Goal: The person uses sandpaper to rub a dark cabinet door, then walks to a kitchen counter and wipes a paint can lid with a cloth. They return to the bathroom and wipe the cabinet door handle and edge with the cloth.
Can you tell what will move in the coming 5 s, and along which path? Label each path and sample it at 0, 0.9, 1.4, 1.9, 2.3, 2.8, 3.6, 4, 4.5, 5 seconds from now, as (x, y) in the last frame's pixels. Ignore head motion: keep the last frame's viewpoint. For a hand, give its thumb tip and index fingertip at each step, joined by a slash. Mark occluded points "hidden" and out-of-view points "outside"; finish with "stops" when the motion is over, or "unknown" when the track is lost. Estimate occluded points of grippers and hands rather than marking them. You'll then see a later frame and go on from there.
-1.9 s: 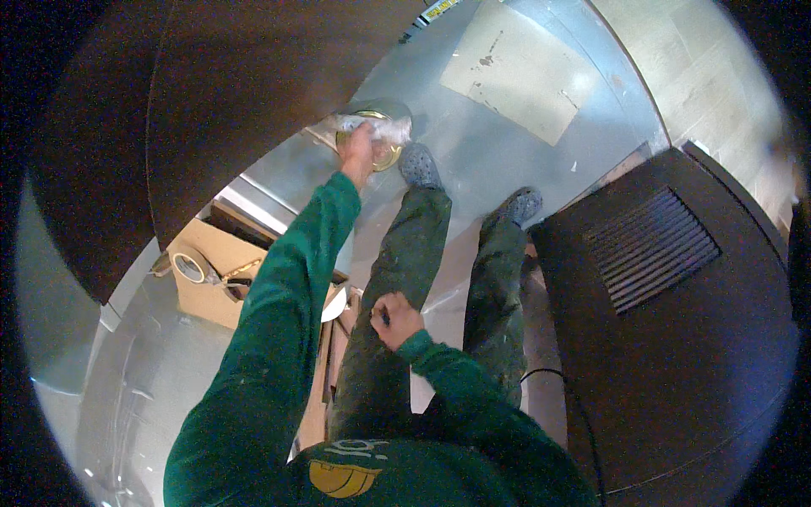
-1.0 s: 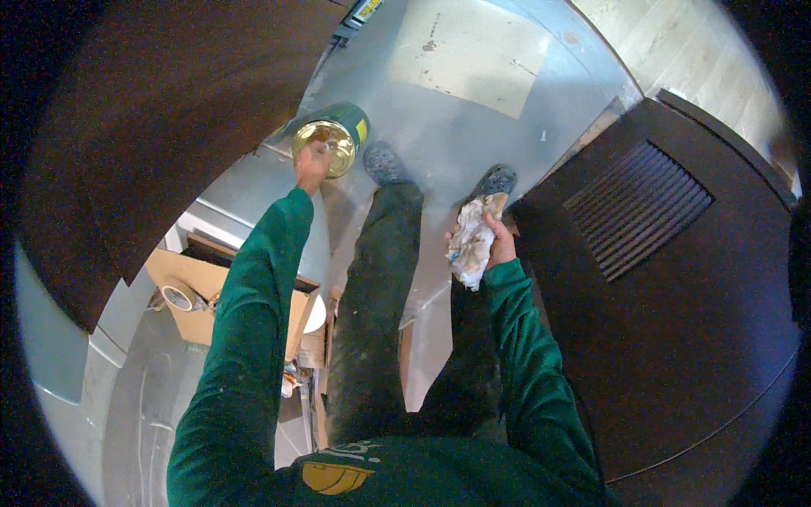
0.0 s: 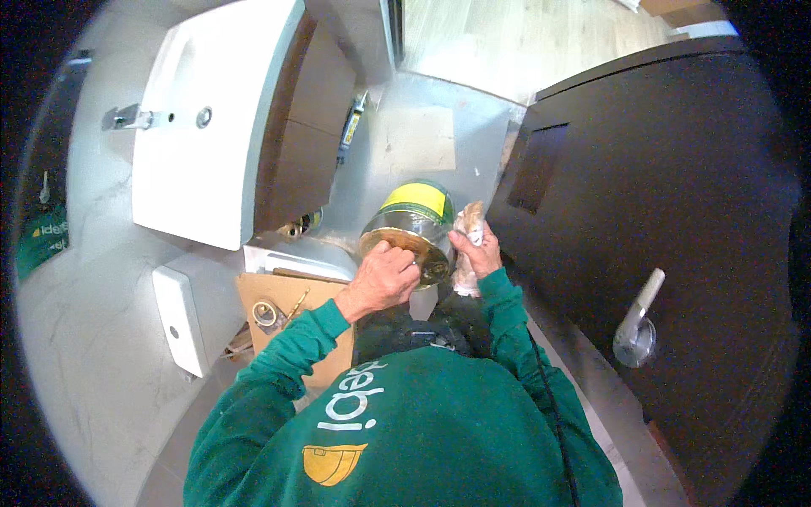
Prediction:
green and yellow metal can with attached gold lid: (411, 231) (455, 296) (494, 249) (509, 283) (540, 290) (549, 277) (510, 405) (524, 494) outside outside
stained white cloth: (468, 246) (496, 292) (526, 295) (517, 300) (530, 311) (530, 307) (532, 335) (500, 332) (565, 344) (500, 300)
left hand: (413, 280)/(409, 277) (384, 363)/(391, 350) (401, 324)/(399, 310) (434, 323)/(448, 313) (520, 355)/(504, 317) (469, 319)/(466, 296) (449, 415)/(477, 445) outside unknown
right hand: (453, 237)/(460, 218) (486, 295)/(512, 265) (523, 289)/(548, 274) (514, 295)/(529, 288) (529, 306)/(544, 298) (537, 300)/(552, 288) (573, 310)/(540, 297) (544, 305)/(514, 286) (594, 329)/(551, 308) (554, 276)/(496, 258)

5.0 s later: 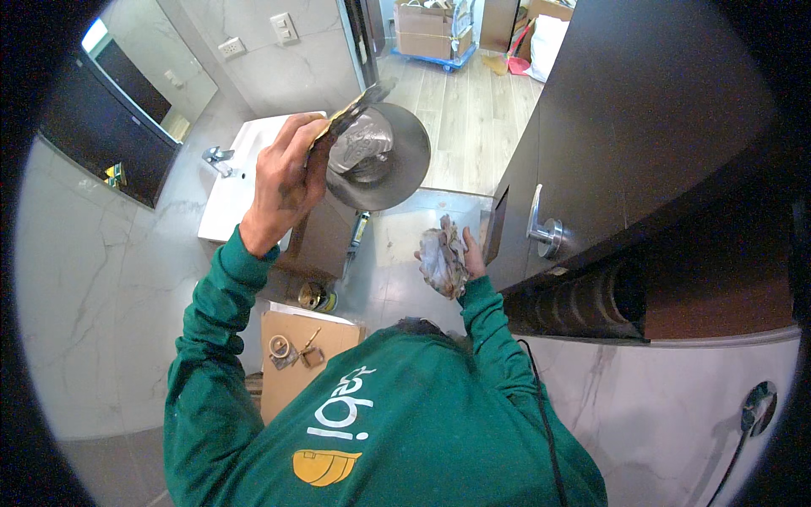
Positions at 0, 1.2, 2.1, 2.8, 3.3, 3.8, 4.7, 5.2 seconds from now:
green and yellow metal can with attached gold lid: (376, 155) (326, 157) (410, 165) (377, 126) (348, 102) (324, 81) (325, 75) (325, 72)
stained white cloth: (442, 257) (440, 249) (377, 238) (400, 212) (375, 203) (360, 191) (352, 186) (352, 185)
left hand: (325, 139)/(330, 122) (277, 144)/(275, 131) (373, 157)/(374, 138) (326, 127)/(334, 107) (317, 150)/(330, 106) (308, 132)/(325, 93) (320, 133)/(345, 96) (324, 135)/(350, 94)
right hand: (469, 226)/(432, 228) (466, 246)/(447, 233) (368, 241)/(376, 217) (413, 200)/(411, 179) (389, 183)/(389, 152) (373, 170)/(376, 134) (366, 166)/(364, 135) (365, 165)/(362, 134)

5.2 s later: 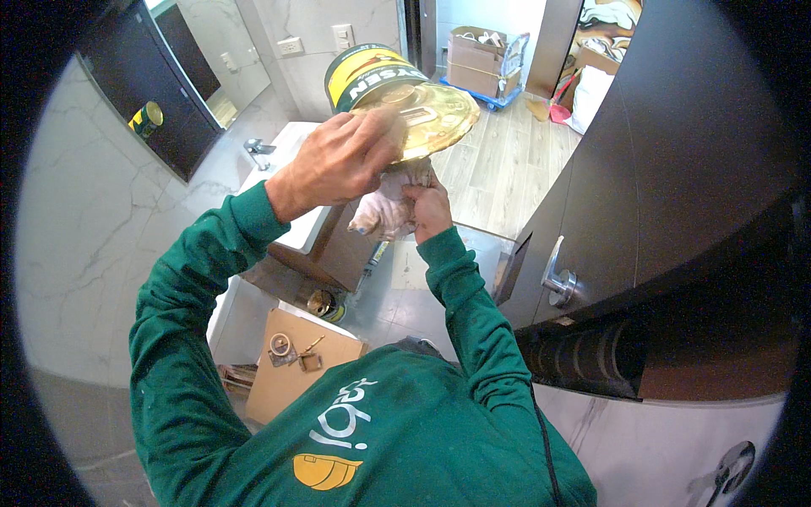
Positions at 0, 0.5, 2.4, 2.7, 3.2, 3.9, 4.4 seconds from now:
green and yellow metal can with attached gold lid: (385, 96) (385, 94) (383, 101) (386, 97) (393, 97) (417, 199) (423, 249)
stained white cloth: (387, 205) (388, 204) (384, 211) (384, 208) (389, 207) (469, 234) (470, 266)
left hand: (373, 154)/(405, 122) (374, 160)/(399, 129) (370, 164)/(403, 131) (375, 159)/(405, 128) (388, 160)/(415, 128) (403, 166)/(402, 164) (418, 243)/(418, 243)
right hand: (402, 189)/(404, 159) (401, 186)/(403, 159) (399, 192)/(401, 164) (399, 187)/(402, 160) (406, 186)/(407, 161) (483, 222)/(483, 218) (493, 254)/(487, 258)

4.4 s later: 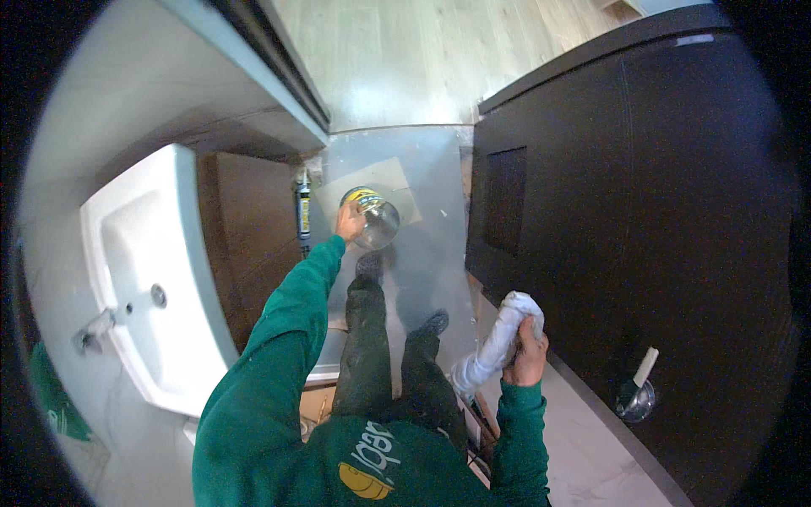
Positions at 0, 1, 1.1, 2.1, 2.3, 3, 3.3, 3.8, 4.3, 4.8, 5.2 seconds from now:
green and yellow metal can with attached gold lid: (370, 218) (375, 224) (383, 234) stops
stained white cloth: (501, 340) outside outside (580, 404) (610, 393) (594, 394) (587, 413) (566, 431) (562, 430) stops
dark brown door with chrome lever handle: (627, 234) (627, 234) (627, 234) (627, 234) (627, 234) (627, 234) (627, 234) (627, 234) (645, 216) (682, 282) (690, 295)
left hand: (359, 214)/(359, 211) (364, 230)/(367, 235) (405, 261)/(408, 259) (591, 399)/(592, 376) (620, 388)/(635, 373) (610, 385)/(616, 373) (602, 407)/(606, 393) (623, 345)/(628, 320) (626, 313)/(628, 298) (612, 315)/(613, 297) (616, 388)/(644, 376)

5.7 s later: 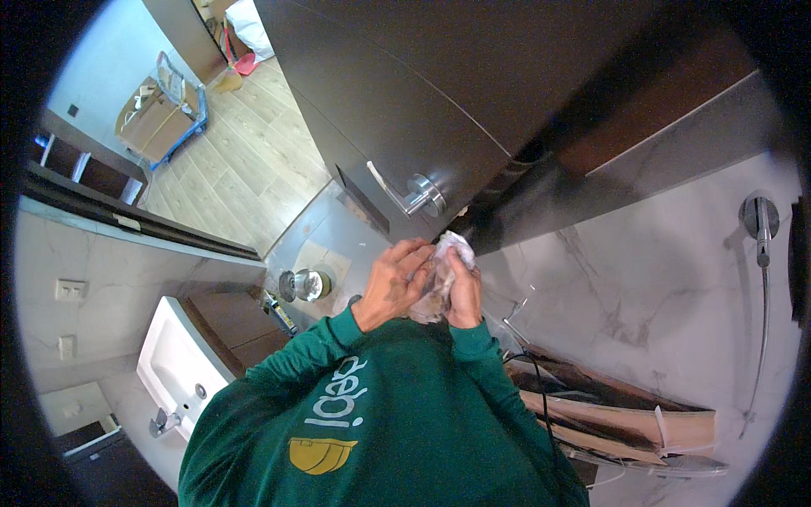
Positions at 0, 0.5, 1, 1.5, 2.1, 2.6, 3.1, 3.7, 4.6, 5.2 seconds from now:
stained white cloth: (441, 274) (408, 240) (379, 228) (377, 230) (347, 231) (359, 219) (381, 246) (415, 250) (390, 251) (446, 294)
left hand: (428, 268)/(431, 248) (405, 241)/(407, 224) (431, 225)/(444, 206) (431, 221)/(438, 200) (405, 211)/(411, 195) (405, 188)/(403, 182) (437, 237)/(439, 220) (403, 222)/(411, 212) (422, 241)/(426, 223) (421, 258)/(424, 222)
right hand: (455, 247)/(440, 245) (437, 241)/(416, 240) (498, 247)/(478, 244) (505, 246)/(485, 243) (498, 251)/(485, 249) (495, 256)/(482, 253) (494, 252)/(483, 248) (493, 258)/(486, 256) (488, 273)/(483, 270) (466, 256)/(459, 251)

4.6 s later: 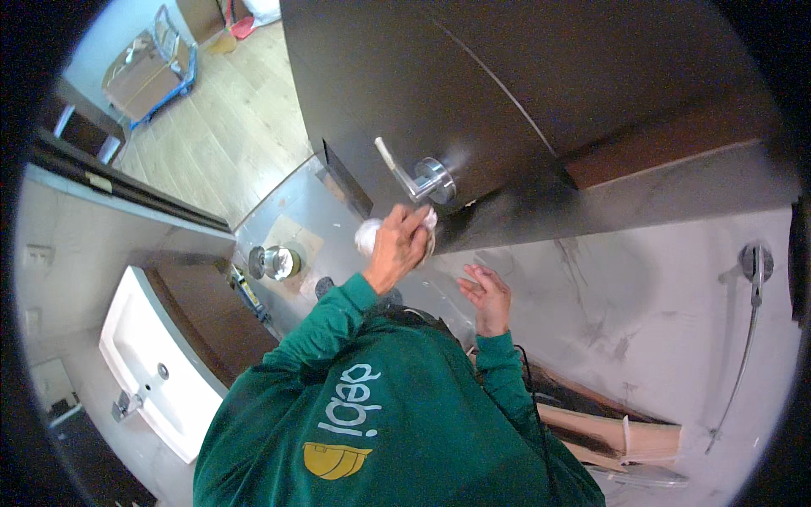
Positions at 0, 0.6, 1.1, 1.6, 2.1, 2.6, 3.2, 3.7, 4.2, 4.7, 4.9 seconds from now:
stained white cloth: (384, 236) (437, 286) (469, 287) (443, 268) (379, 269) (382, 272) (363, 225) (360, 231) (374, 229) (376, 281) (356, 268)
dark brown door with chrome lever handle: (408, 89) (408, 89) (381, 83) (271, 113) (252, 147) (247, 144) (244, 142) (234, 144) (224, 145) (216, 153) (206, 155)
left hand: (419, 229)/(426, 210) (419, 246)/(427, 209) (402, 209)/(406, 171) (327, 233)/(325, 219) (291, 240)/(285, 236) (295, 238)/(292, 229) (288, 240)/(281, 238) (283, 237)/(282, 226) (270, 249)/(269, 233) (252, 259)/(249, 234) (243, 265)/(240, 241)
right hand: (481, 268)/(474, 265) (461, 249)/(453, 243) (497, 243)/(480, 235) (438, 221)/(436, 212) (346, 210)/(348, 199) (341, 212)/(347, 190) (347, 239)/(355, 233) (348, 234)/(351, 224) (368, 235)/(372, 232) (365, 231)/(355, 244) (344, 223)/(333, 232)

